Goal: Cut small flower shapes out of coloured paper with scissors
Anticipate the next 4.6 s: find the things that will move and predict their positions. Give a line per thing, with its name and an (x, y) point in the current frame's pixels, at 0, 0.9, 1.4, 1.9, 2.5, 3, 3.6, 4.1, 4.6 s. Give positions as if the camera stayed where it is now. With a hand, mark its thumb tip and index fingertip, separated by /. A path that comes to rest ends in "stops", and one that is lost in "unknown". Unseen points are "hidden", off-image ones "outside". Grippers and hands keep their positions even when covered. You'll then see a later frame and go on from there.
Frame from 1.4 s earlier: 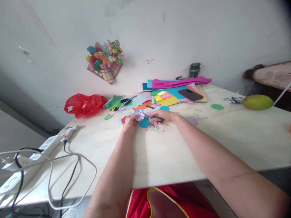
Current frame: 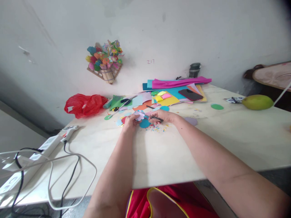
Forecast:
black-handled scissors: (151, 117) (150, 116) (150, 116) (150, 116) (150, 116) (150, 116) (150, 113) (151, 107) (150, 108)
lilac paper flower: (140, 116) (142, 117) (143, 117) (143, 117) (143, 117) (143, 116) (144, 116) (147, 119) (144, 117)
left hand: (139, 115)/(138, 114) (142, 116)/(140, 117) (143, 117)/(141, 117) (144, 116)/(141, 117) (143, 116)/(140, 117) (143, 117)/(140, 117) (144, 118)/(140, 119) (147, 120)/(142, 122) (144, 118)/(142, 118)
right hand: (147, 123)/(149, 122) (146, 122)/(146, 120) (146, 122)/(145, 120) (145, 122)/(144, 121) (145, 121)/(145, 121) (145, 121)/(145, 120) (146, 119)/(148, 117) (148, 115)/(148, 109) (147, 115)/(148, 110)

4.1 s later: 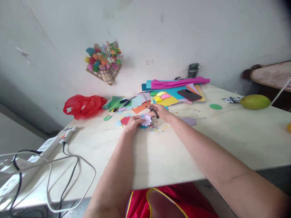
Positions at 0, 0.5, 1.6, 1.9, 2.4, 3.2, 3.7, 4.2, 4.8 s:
black-handled scissors: (151, 108) (150, 108) (151, 116) (151, 116) (150, 116) stops
lilac paper flower: (146, 120) (143, 117) (140, 116) stops
left hand: (146, 120)/(142, 122) (144, 118)/(141, 118) (140, 116)/(138, 116) stops
right hand: (147, 115)/(147, 110) (146, 116)/(147, 110) (146, 121)/(151, 121) (145, 122)/(150, 121) (145, 122)/(149, 121) (146, 121)/(146, 121) (146, 122)/(147, 122) stops

